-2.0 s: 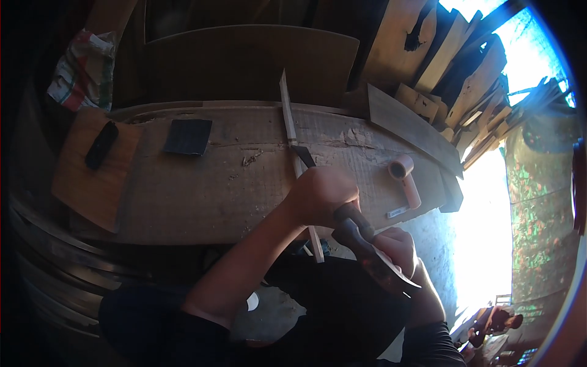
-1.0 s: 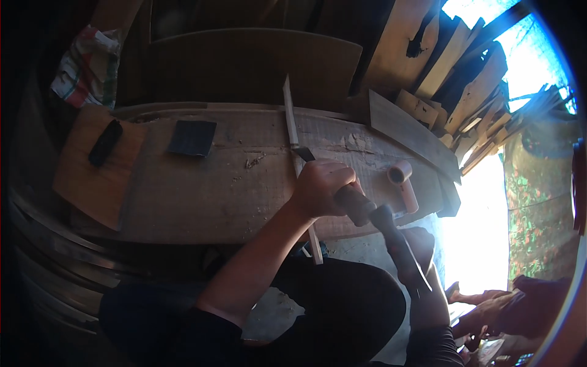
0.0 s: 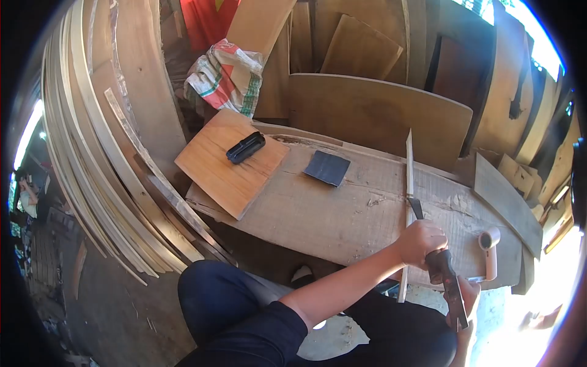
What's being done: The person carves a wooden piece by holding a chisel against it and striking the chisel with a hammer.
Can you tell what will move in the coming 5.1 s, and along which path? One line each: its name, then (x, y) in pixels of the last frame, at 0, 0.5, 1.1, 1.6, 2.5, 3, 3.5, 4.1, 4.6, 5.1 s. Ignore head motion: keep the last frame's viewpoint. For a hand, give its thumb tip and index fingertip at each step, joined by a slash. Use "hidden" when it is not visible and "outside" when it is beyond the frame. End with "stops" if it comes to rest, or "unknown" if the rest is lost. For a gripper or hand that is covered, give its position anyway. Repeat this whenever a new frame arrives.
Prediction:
wooden-handled chisel: (433, 259) (422, 251) (419, 245) stops
claw hammer with red and black handle: (454, 294) (457, 288) (475, 280) (474, 281) (470, 278) (469, 279) (480, 302) outside (481, 295) (442, 219)
left hand: (440, 263)/(437, 249) (427, 277)/(428, 269) (405, 195)/(402, 185) (229, 209)/(226, 207) (247, 237)/(245, 236) (242, 241)/(241, 239) (210, 284)/(210, 283) (200, 278)/(200, 276) outside (386, 287)/(398, 283)
right hand: (450, 288)/(452, 291) (448, 283)/(449, 286) (449, 282)/(449, 285) (398, 278)/(399, 281) (356, 248)/(358, 253) (355, 254)/(357, 259) (359, 281)/(362, 283) (429, 344)/(424, 341) (486, 294)/(484, 298) (423, 242)/(443, 242)

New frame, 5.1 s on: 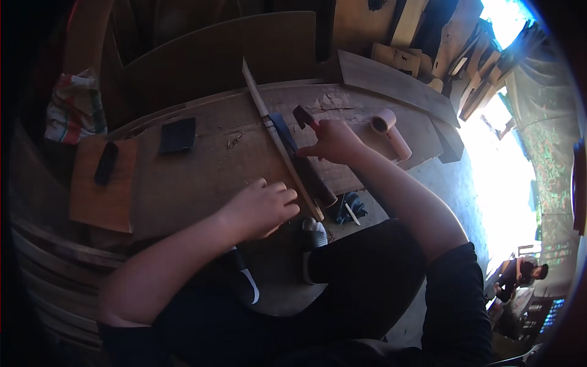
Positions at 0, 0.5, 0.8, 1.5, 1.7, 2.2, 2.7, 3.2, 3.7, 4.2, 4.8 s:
wooden-handled chisel: (301, 162) (301, 162) (315, 161) (330, 172) (335, 173) (345, 177) (332, 174) (321, 184) (215, 92) (238, 98) (286, 147)
claw hammer with red and black handle: (310, 124) (297, 120) (303, 123) (308, 130) (316, 132) (330, 135) (325, 132) (336, 165) (361, 176) (339, 129) (332, 187)
long thin notched wooden strip: (276, 138) (272, 135) (273, 137) (248, 146) (249, 143) (248, 139) stops
left hand: (283, 217)/(294, 208) (308, 210)/(323, 203) (302, 209)/(311, 207) (259, 215)/(270, 210) (253, 208)/(270, 190) (257, 191)/(266, 169) (263, 191)/(271, 162) (314, 182)/(327, 176) (244, 80)/(236, 85) (269, 92)/(257, 107) (301, 127)/(287, 142)
right hand: (300, 155)/(324, 146) (295, 149)/(308, 138) (301, 147)/(312, 136) (312, 151)/(315, 139) (318, 157)/(322, 142) (330, 163)/(335, 147) (322, 164)/(329, 148) (285, 149)/(303, 139) (326, 134)/(335, 153) (322, 142)/(329, 151) (334, 215)/(337, 204)

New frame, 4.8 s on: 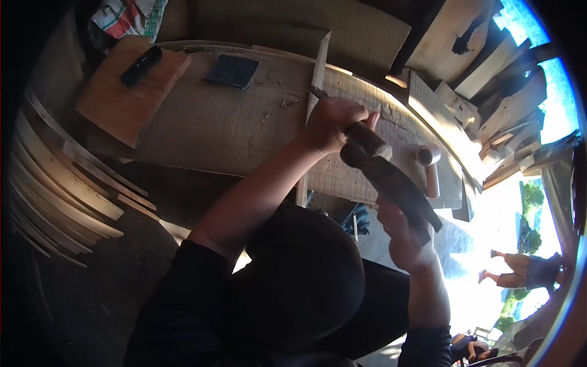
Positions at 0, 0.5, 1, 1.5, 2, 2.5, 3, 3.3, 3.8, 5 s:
wooden-handled chisel: (357, 132) (344, 133) (330, 144) (354, 147) (347, 123) (339, 135) (341, 156) (334, 121) (329, 131) (333, 92)
claw hammer with red and black handle: (396, 191) (416, 231) (388, 237) (419, 235) (419, 181) (388, 211) (393, 238) (393, 204) (412, 218) (457, 172)
left hand: (378, 120)/(357, 127) (364, 117)/(343, 124) (354, 128)/(334, 135) (370, 138)/(354, 137) (363, 115)/(346, 120) (359, 125)/(343, 129) (356, 136)/(339, 142) (355, 116)/(340, 121) (346, 116)/(329, 121) (380, 52)/(362, 58)
right hand: (396, 220)/(386, 210) (398, 253)/(388, 235) (362, 234)/(373, 227) (378, 247)/(385, 231) (411, 214)/(398, 206) (395, 232)/(384, 219) (380, 254)/(370, 228) (375, 231)/(375, 219) (376, 215)/(371, 201) (497, 163)/(438, 165)

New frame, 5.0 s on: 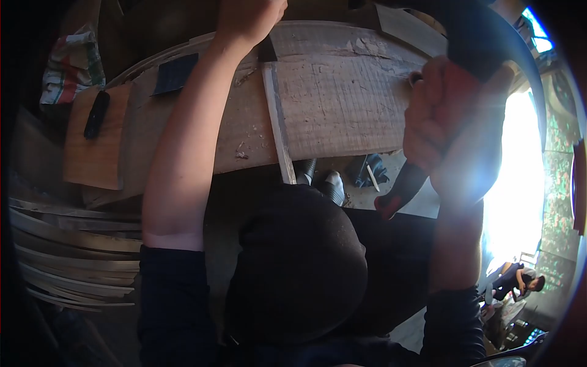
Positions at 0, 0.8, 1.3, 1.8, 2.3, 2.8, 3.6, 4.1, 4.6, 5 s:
wooden-handled chisel: (266, 48) (268, 34) (267, 44) (267, 28) (286, 86) (284, 106) (232, 71) (272, 99) (283, 108) (262, 105)
claw hammer with red and black handle: (457, 92) (447, 107) (452, 120) (440, 192) (414, 169) (364, 186) (324, 202) (328, 200) (330, 207) (329, 228)
left hand: outside outside outside (299, 19)/(286, 30) (311, 64)/(287, 79) (310, 81)/(289, 93) (279, 55)/(259, 70) (304, 73)/(284, 85) (311, 83)/(292, 92) (300, 79)/(278, 90)
right hand: (512, 67)/(426, 87) (486, 106)/(437, 105) (453, 5)/(411, 46) (360, 22)/(355, 27) (377, 176)/(374, 162) (354, 202)/(361, 183) (322, 226)/(339, 194) (324, 206)/(343, 177) (333, 222)/(347, 195) (330, 231)/(344, 197)

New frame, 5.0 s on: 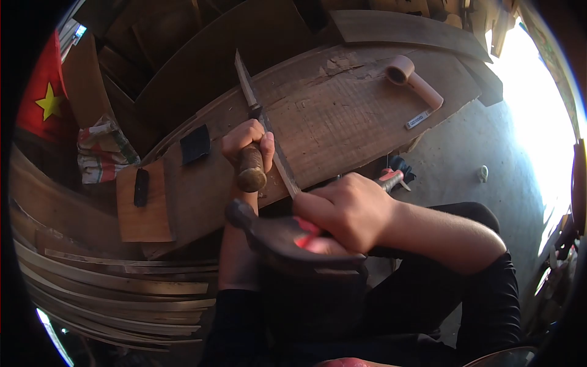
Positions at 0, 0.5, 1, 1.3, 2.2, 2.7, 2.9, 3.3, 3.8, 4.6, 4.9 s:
wooden-handled chisel: (250, 159) (258, 157) (259, 155) (257, 153) (222, 127) (213, 106) (211, 103) (229, 123) (255, 138) (266, 148) (276, 154)
claw hammer with red and black handle: (303, 237) (304, 243) (297, 218) (297, 215) (291, 229) (292, 87) (270, 83) (302, 168) (302, 184) (307, 205) (312, 198)
left hand: (270, 131)/(258, 144) (277, 129)/(265, 142) (278, 128)/(266, 141) (276, 125)/(264, 138) (249, 103)/(240, 120) (244, 92)/(240, 106) (240, 92)/(239, 104) (266, 108)/(256, 120) (273, 119)/(262, 130) (281, 129)/(268, 138) (288, 132)/(275, 141)
right hand: (302, 239)/(312, 211) (305, 240)/(318, 213) (305, 238)/(323, 210) (309, 225)/(321, 197) (297, 248)/(312, 223) (314, 156)/(318, 151) (309, 134)/(308, 122) (289, 188)/(270, 163) (304, 210)/(311, 193) (313, 226)/(324, 203) (314, 218)/(320, 199)

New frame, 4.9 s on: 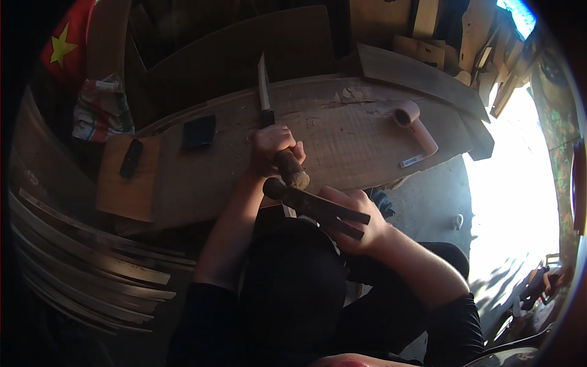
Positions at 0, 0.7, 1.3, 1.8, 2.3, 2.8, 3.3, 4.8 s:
wooden-handled chisel: (285, 161) (226, 113) (240, 98) (260, 87) (270, 113) (272, 138) (280, 149) (218, 99)
claw hammer with red and black handle: (316, 208) (316, 215) (318, 209) (345, 75) (288, 166) (335, 213) (338, 244) (320, 221)
left hand: (301, 144)/(288, 149) (260, 105)/(247, 118) (263, 95)/(254, 109) (277, 89)/(271, 94) (286, 110)/(277, 117) (291, 123)/(277, 133) (296, 129)/(283, 138) (251, 92)/(242, 109)
right hand: (315, 227)/(322, 211) (313, 233)/(320, 213) (310, 227)/(318, 210) (348, 134)/(341, 135) (291, 191)/(297, 179) (312, 213)/(315, 208) (319, 234)/(326, 219) (319, 237)/(321, 223)

